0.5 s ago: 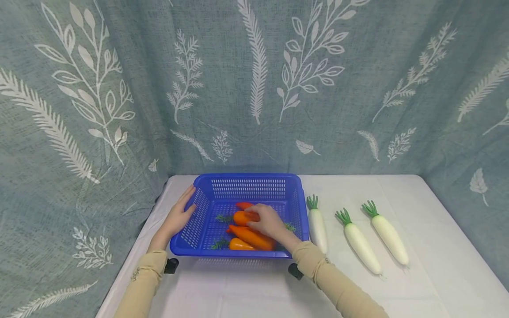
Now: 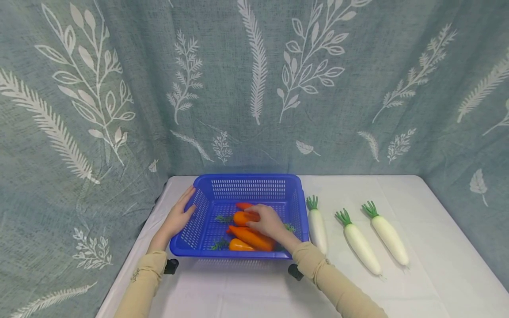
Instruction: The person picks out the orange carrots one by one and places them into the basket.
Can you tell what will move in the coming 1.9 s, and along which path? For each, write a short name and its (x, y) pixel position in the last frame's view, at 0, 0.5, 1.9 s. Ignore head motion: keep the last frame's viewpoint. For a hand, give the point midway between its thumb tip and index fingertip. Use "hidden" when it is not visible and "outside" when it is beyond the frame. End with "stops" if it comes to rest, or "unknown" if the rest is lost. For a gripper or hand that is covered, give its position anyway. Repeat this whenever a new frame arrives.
right hand: (235, 216) (234, 212) (268, 205)

